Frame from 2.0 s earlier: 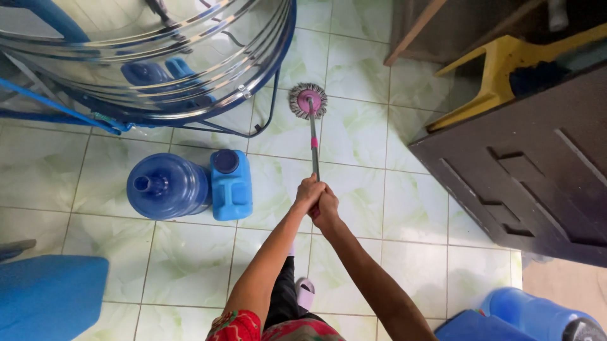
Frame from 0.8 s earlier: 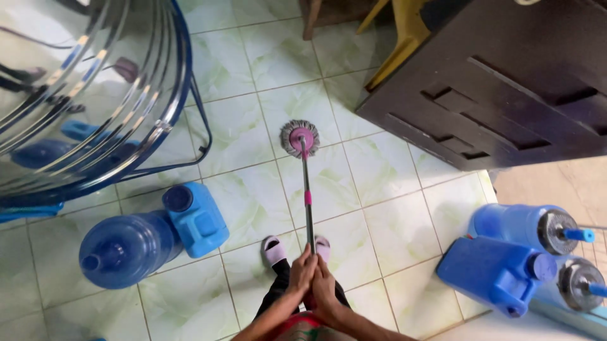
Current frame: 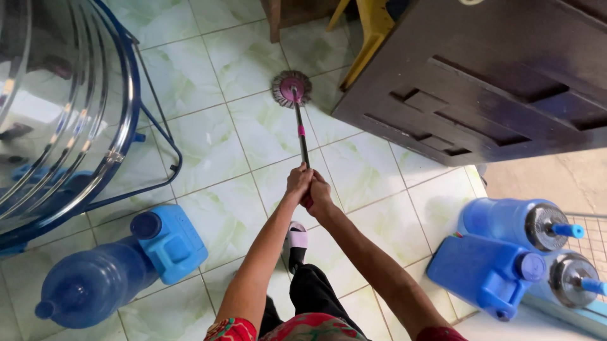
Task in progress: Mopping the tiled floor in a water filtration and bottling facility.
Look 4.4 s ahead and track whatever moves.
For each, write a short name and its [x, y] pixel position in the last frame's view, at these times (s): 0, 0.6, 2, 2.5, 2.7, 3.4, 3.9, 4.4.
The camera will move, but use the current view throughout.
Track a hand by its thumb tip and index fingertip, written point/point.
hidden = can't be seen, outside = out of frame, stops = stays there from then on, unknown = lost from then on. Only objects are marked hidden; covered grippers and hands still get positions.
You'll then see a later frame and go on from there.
pink spin mop with metal handle: [301, 131] [329, 240] [342, 255] [347, 227] [342, 248] [409, 246] [442, 240] [420, 214]
left hand: [310, 172]/[306, 166] [322, 299]/[316, 281] [317, 312]/[317, 292] [320, 274]/[315, 263] [309, 306]/[311, 301] [373, 279]/[373, 269] [407, 269]/[406, 266] [391, 248]/[398, 253]
right hand: [310, 177]/[306, 169] [322, 312]/[320, 302] [313, 319]/[308, 317] [343, 266]/[340, 261] [324, 268]/[331, 266] [375, 259]/[372, 260] [404, 261]/[404, 257] [388, 235]/[387, 233]

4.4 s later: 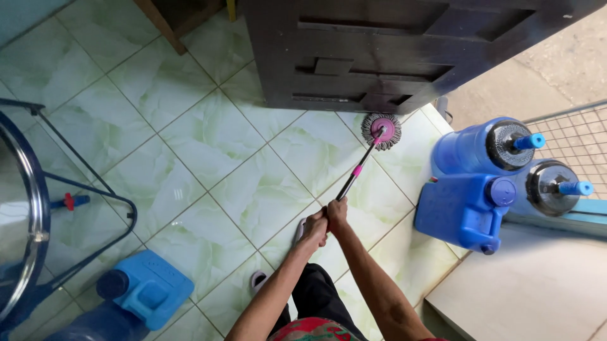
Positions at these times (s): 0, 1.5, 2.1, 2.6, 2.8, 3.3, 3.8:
pink spin mop with metal handle: [357, 171] [262, 214] [200, 213] [170, 246] [182, 266] [173, 213] [200, 230]
left hand: [323, 212]/[332, 215] [272, 296]/[271, 283] [224, 301]/[224, 286] [206, 314]/[205, 300] [220, 335]/[221, 323] [227, 248]/[226, 239] [237, 201]/[247, 194]
right hand: [334, 201]/[335, 199] [271, 264]/[277, 246] [227, 263]/[231, 246] [209, 274]/[212, 262] [229, 292]/[226, 273] [219, 231]/[217, 225] [256, 208]/[245, 208]

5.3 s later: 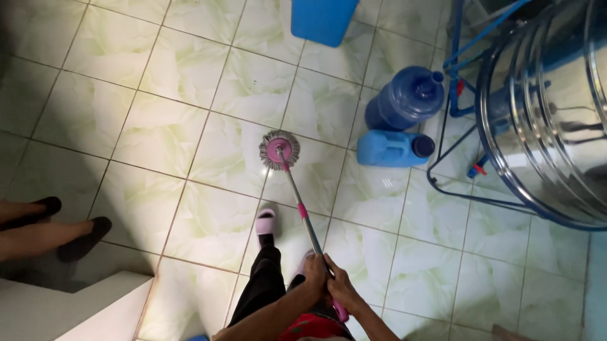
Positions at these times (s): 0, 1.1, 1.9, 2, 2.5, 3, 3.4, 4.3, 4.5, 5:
pink spin mop with metal handle: [302, 210] [284, 122] [258, 49] [262, 50] [256, 17] outside outside outside outside outside
left hand: [319, 253]/[325, 257] [305, 167]/[308, 169] [271, 76]/[267, 77] [270, 74]/[265, 74] [263, 66]/[260, 63] [257, 30]/[257, 25] outside outside outside outside
right hand: [325, 271]/[325, 250] [291, 157]/[292, 151] [270, 81]/[268, 82] [269, 77]/[267, 79] [255, 48]/[261, 45] [252, 1]/[255, 1] outside outside outside outside

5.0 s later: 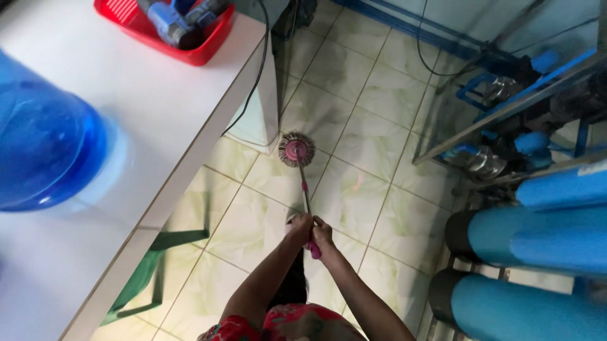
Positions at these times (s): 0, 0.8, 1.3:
pink spin mop with metal handle: [304, 188] [326, 100] [294, 25]
left hand: [316, 224]/[314, 228] [332, 138]/[332, 141] [281, 43]/[290, 40]
right hand: [309, 221]/[308, 213] [332, 127]/[332, 120] [286, 31]/[282, 35]

